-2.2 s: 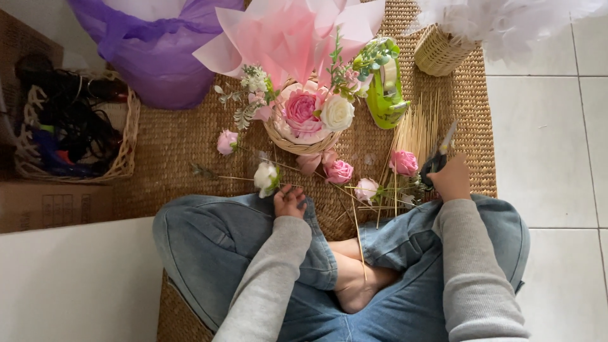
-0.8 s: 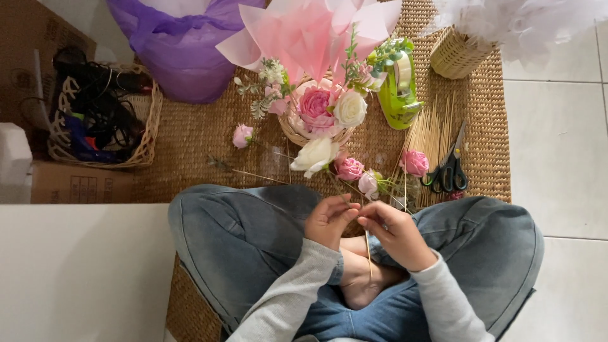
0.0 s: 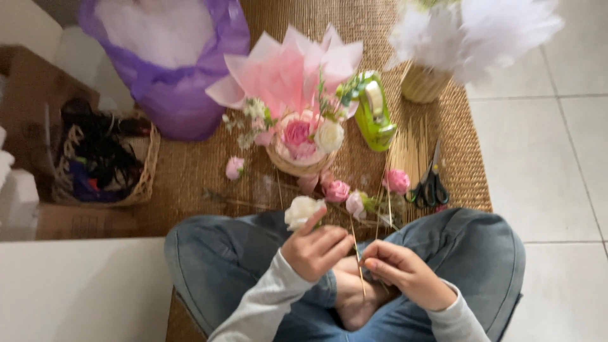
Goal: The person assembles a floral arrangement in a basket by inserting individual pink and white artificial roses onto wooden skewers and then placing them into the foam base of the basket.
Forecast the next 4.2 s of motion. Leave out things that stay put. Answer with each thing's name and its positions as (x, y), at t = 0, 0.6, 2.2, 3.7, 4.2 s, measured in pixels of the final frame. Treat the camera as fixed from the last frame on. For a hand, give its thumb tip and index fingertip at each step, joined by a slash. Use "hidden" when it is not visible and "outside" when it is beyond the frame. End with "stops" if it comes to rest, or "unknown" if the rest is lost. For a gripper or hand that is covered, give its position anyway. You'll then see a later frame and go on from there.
white rose on a skewer: (303, 213) (306, 236) hidden (350, 248) (355, 211)

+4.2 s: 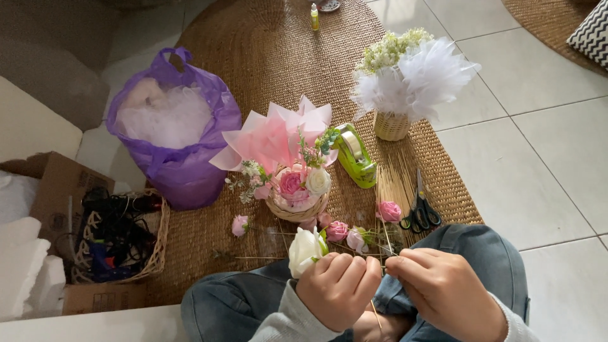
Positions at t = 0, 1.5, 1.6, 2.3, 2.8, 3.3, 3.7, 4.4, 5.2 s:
white rose on a skewer: (306, 251) (308, 293) (315, 293) (318, 329) (307, 270) (316, 280) (336, 258) (307, 248) (307, 248)
pale pink rose on a skewer: (358, 239) (358, 239) (358, 239) (358, 239) (358, 239) (325, 247) (297, 254) (296, 264) (296, 264)
left hand: (376, 268)/(375, 263) (366, 315)/(361, 318) (359, 314)/(357, 317) (367, 340)/outside (346, 271)/(343, 274) (359, 264)/(356, 236) (336, 265)/(330, 237) (297, 211)/(291, 183) (288, 202)/(284, 195)
right hand: (400, 271)/(390, 271) (393, 312)/(385, 313) (383, 310)/(374, 310) (388, 338)/(385, 339) (379, 242)/(387, 246) (383, 249)/(383, 239) (379, 246)/(380, 238) (294, 199)/(298, 181) (312, 205)/(322, 191)

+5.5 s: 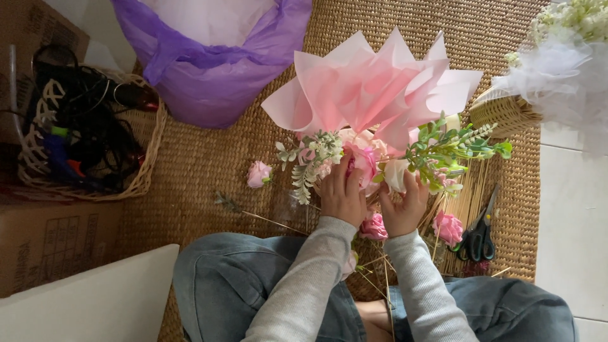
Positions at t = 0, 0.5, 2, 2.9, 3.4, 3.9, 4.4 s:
white rose on a skewer: (343, 220) (343, 220) (343, 220) (343, 220) (362, 215) (353, 204) hidden
pale pink rose on a skewer: (349, 265) (349, 265) (349, 265) (349, 265) (349, 265) (354, 243) (360, 221)
left hand: (365, 185)/(362, 170) (364, 189)/(361, 173) (375, 200)/(386, 184) (277, 180)/(277, 170) (311, 196)/(302, 171) (370, 228)/(356, 190) (377, 259)/(385, 250)
right hand: (383, 183)/(407, 172) (382, 190)/(402, 177) (425, 209)/(448, 191) (440, 229)/(437, 218) (367, 233)/(378, 215) (388, 234)/(375, 217) (382, 268)/(377, 268)

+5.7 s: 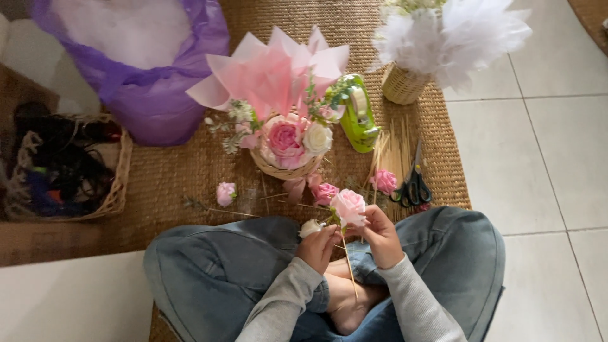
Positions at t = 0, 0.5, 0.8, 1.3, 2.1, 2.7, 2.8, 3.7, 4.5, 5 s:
pale pink rose on a skewer: (349, 207) (349, 228) (335, 224) (240, 185) (245, 173) (221, 185) (218, 190) (232, 156) (255, 165) (258, 164)
left hand: (338, 239)/(338, 228) (332, 244)/(333, 244) (324, 239)/(326, 239) (270, 192)/(265, 197) (283, 177)/(265, 185) (237, 192)/(246, 183) (230, 189)/(242, 184) (210, 174)/(217, 178) (266, 173)/(260, 169) (260, 170)/(262, 169)
right hand: (357, 222)/(359, 217) (336, 247)/(347, 209) (331, 243)/(333, 209) (287, 192)/(274, 157) (304, 175)/(289, 153) (303, 215)/(302, 203) (307, 217)/(305, 199) (318, 225)/(311, 214) (314, 225)/(315, 218) (315, 205)/(313, 196)

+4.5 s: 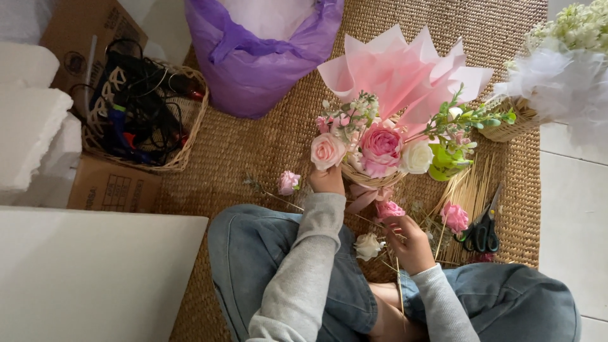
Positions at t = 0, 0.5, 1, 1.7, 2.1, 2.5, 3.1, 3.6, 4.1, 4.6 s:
pale pink rose on a skewer: (327, 151) (336, 151) (340, 153) (357, 155) (353, 152) (360, 148) (351, 151) (362, 152) (330, 144) (333, 146)
left hand: (337, 163)/(332, 157) (339, 159)/(341, 158) (343, 156)/(344, 160) (353, 161)/(353, 154) (361, 165)/(345, 150) (366, 157)/(357, 138) (365, 158)/(317, 142) (371, 162)/(349, 144) (346, 155)/(318, 148) (350, 150)/(325, 146)
right hand: (381, 230)/(384, 223) (388, 210)/(389, 201) (380, 202)/(382, 182) (383, 205)/(385, 186) (383, 204)/(383, 184) (384, 201)/(383, 183) (387, 195)/(387, 182) (378, 193)/(381, 172) (374, 198)/(376, 174) (369, 200)/(371, 178)

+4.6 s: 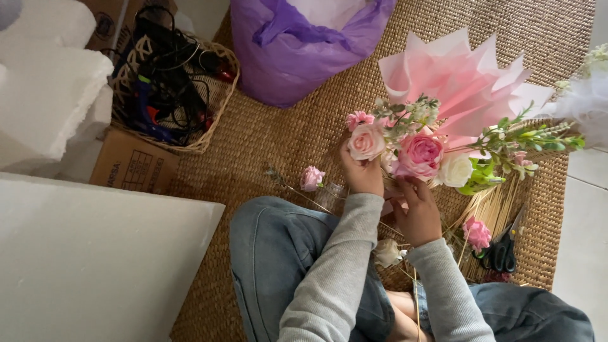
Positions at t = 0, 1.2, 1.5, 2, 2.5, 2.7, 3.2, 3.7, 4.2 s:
pale pink rose on a skewer: (366, 143) (389, 151) (393, 148) (393, 146) (397, 148) (397, 143) (390, 149) (384, 154) (384, 154)
left hand: (381, 149)/(355, 142) (390, 159)/(388, 146) (396, 157)/(390, 146) (402, 164)/(376, 140) (405, 160)/(385, 147) (379, 143)/(366, 130) (392, 147)/(381, 137) (369, 124)/(373, 124) (351, 136)/(340, 127)
right hand: (393, 203)/(399, 180) (391, 201)/(397, 178) (393, 200)/(398, 177) (396, 201)/(402, 177) (398, 198)/(403, 173) (399, 198)/(405, 175) (400, 199)/(407, 179) (411, 204)/(422, 185) (419, 206)/(434, 190)

